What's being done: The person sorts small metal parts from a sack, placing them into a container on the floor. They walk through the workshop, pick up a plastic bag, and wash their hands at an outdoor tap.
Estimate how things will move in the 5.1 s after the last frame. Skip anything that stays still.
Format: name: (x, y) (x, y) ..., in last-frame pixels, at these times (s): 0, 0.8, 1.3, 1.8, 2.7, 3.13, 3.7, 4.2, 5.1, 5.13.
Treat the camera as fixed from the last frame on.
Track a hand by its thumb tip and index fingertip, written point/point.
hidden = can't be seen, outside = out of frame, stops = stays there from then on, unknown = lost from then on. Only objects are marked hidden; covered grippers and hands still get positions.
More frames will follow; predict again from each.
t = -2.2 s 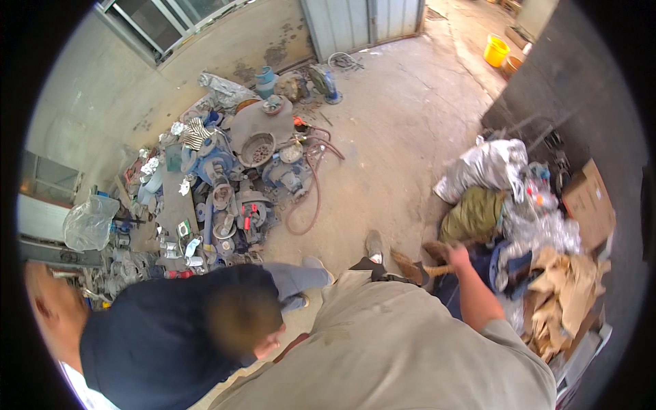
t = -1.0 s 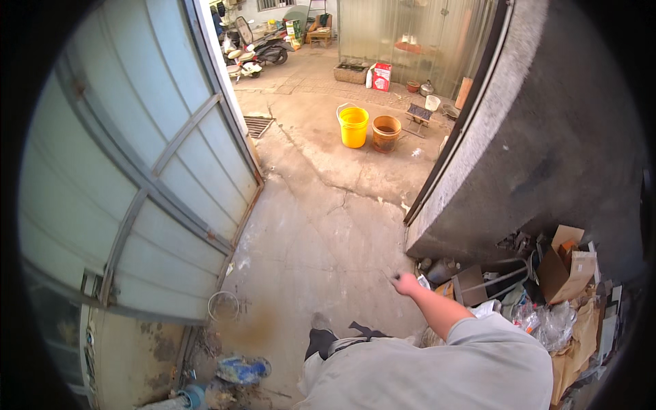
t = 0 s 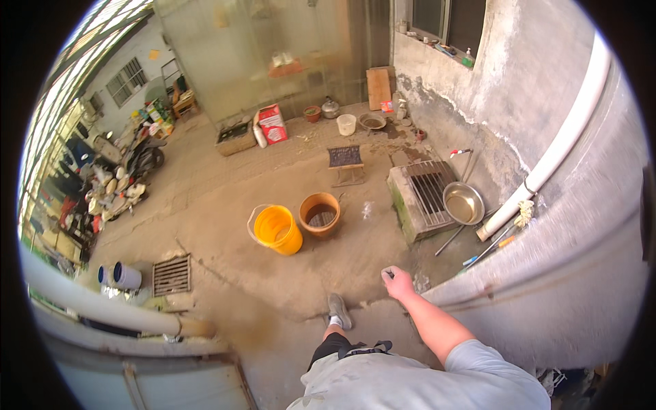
left hand: (294, 392)/(293, 394) (344, 164)/(341, 168) (339, 134)/(335, 138) (404, 118)/(403, 127) (453, 175)/(457, 180) (448, 150)/(452, 160) (455, 170)/(451, 176) (453, 177)/(455, 183) stops
right hand: (384, 276)/(386, 275) (442, 265)/(442, 267) (452, 175)/(450, 182) (454, 183)/(449, 187) (458, 166)/(461, 170) (439, 187)/(440, 189) (456, 181)/(452, 178) (454, 179)/(454, 183) (455, 175)/(459, 179) (455, 173)/(459, 177)

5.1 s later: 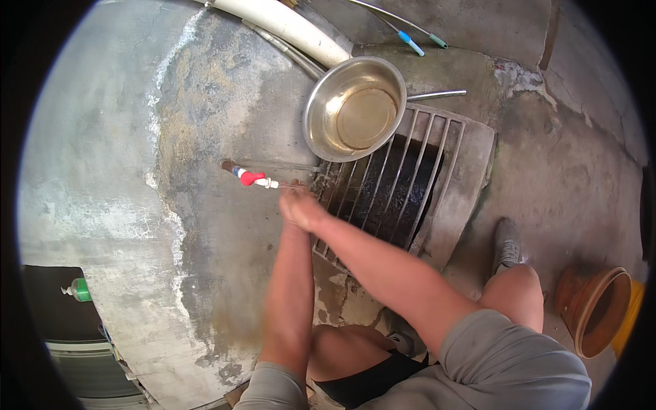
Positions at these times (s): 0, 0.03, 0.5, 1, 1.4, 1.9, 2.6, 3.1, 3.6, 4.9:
left hand: (291, 183)/(303, 171) (288, 184)/(299, 172) (290, 187)/(316, 174) (296, 186)/(305, 176) (302, 158)/(309, 165) (290, 152)/(294, 165) (284, 159)/(297, 166) (293, 159)/(303, 160) (284, 181)/(304, 185) (302, 177)/(303, 166)
right hand: (293, 182)/(294, 174) (290, 183)/(290, 175) (305, 166)/(310, 172) (292, 172)/(293, 182) (302, 171)/(303, 178) (306, 174)/(294, 177) (295, 184)/(288, 184) (307, 165)/(302, 186) (297, 173)/(305, 187) (299, 156)/(294, 169)

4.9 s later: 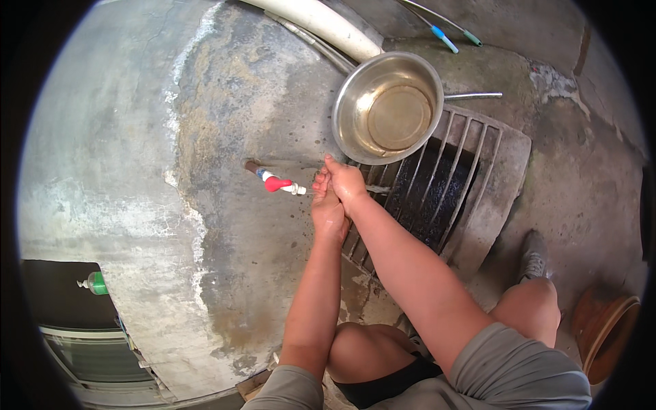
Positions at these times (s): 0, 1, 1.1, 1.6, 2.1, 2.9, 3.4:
left hand: (331, 179)/(332, 167) (328, 197)/(334, 200) (303, 192)/(314, 188) (325, 154)/(348, 172) (310, 168)/(324, 181) (330, 191)/(357, 185) (339, 190)/(360, 199)
right hand: (328, 156)/(322, 169) (340, 152)/(331, 161) (335, 160)/(330, 175) (325, 174)/(341, 188) (318, 177)/(321, 193) (325, 151)/(322, 170) (331, 155)/(333, 171)

